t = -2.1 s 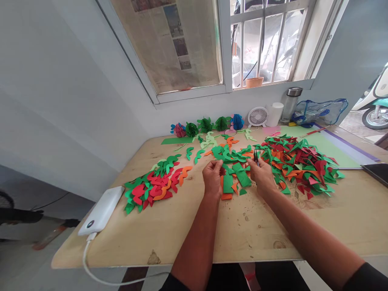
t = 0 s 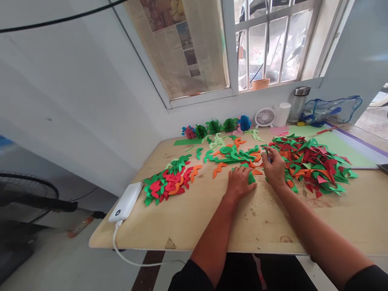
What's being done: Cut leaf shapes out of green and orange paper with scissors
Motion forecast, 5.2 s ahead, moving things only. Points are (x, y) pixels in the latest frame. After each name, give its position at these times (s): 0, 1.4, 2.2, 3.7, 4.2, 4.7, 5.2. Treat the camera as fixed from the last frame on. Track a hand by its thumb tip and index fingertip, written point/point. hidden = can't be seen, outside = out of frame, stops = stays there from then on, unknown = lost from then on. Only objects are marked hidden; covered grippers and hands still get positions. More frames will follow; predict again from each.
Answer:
small dark scissors: (268, 155) (258, 157) (252, 169) (257, 159) (252, 167) (248, 171) (249, 171)
folded green paper strip: (250, 177) (250, 170) (239, 163) (245, 161) (229, 157) stops
left hand: (256, 186)/(254, 172) (242, 164)/(241, 161) (237, 159)/(234, 162) (249, 166)/(243, 171) (237, 159)/(236, 161) (238, 159)/(237, 159) (239, 159)/(239, 158)
right hand: (263, 153)/(262, 149) (249, 161)/(253, 163) (245, 161)/(252, 171) (248, 160)/(253, 164) (249, 157)/(246, 167) (244, 161)/(243, 171) (244, 161)/(244, 170)

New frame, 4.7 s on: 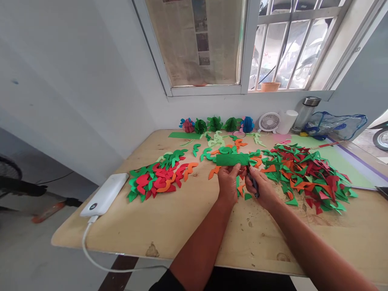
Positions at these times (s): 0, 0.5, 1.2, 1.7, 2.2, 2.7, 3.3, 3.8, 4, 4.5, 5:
small dark scissors: (252, 179) (253, 178) (252, 177) (253, 177) (251, 173) (250, 171) (249, 171) (247, 171) stops
left hand: (242, 163)/(240, 164) (244, 164)/(243, 163) (244, 164)/(243, 163) (244, 164)/(243, 163) (247, 164)/(244, 164) (245, 165)/(243, 165) (245, 164)/(241, 163) (244, 163)/(240, 165) (243, 163)/(242, 169) stops

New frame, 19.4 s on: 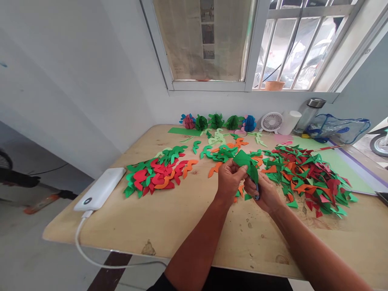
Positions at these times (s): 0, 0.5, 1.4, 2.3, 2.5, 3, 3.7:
left hand: (249, 166)/(243, 170) (248, 168)/(244, 171) (248, 168)/(244, 170) (246, 168)/(244, 170) (245, 168)/(241, 171) (245, 167)/(236, 171) (243, 164)/(236, 166)

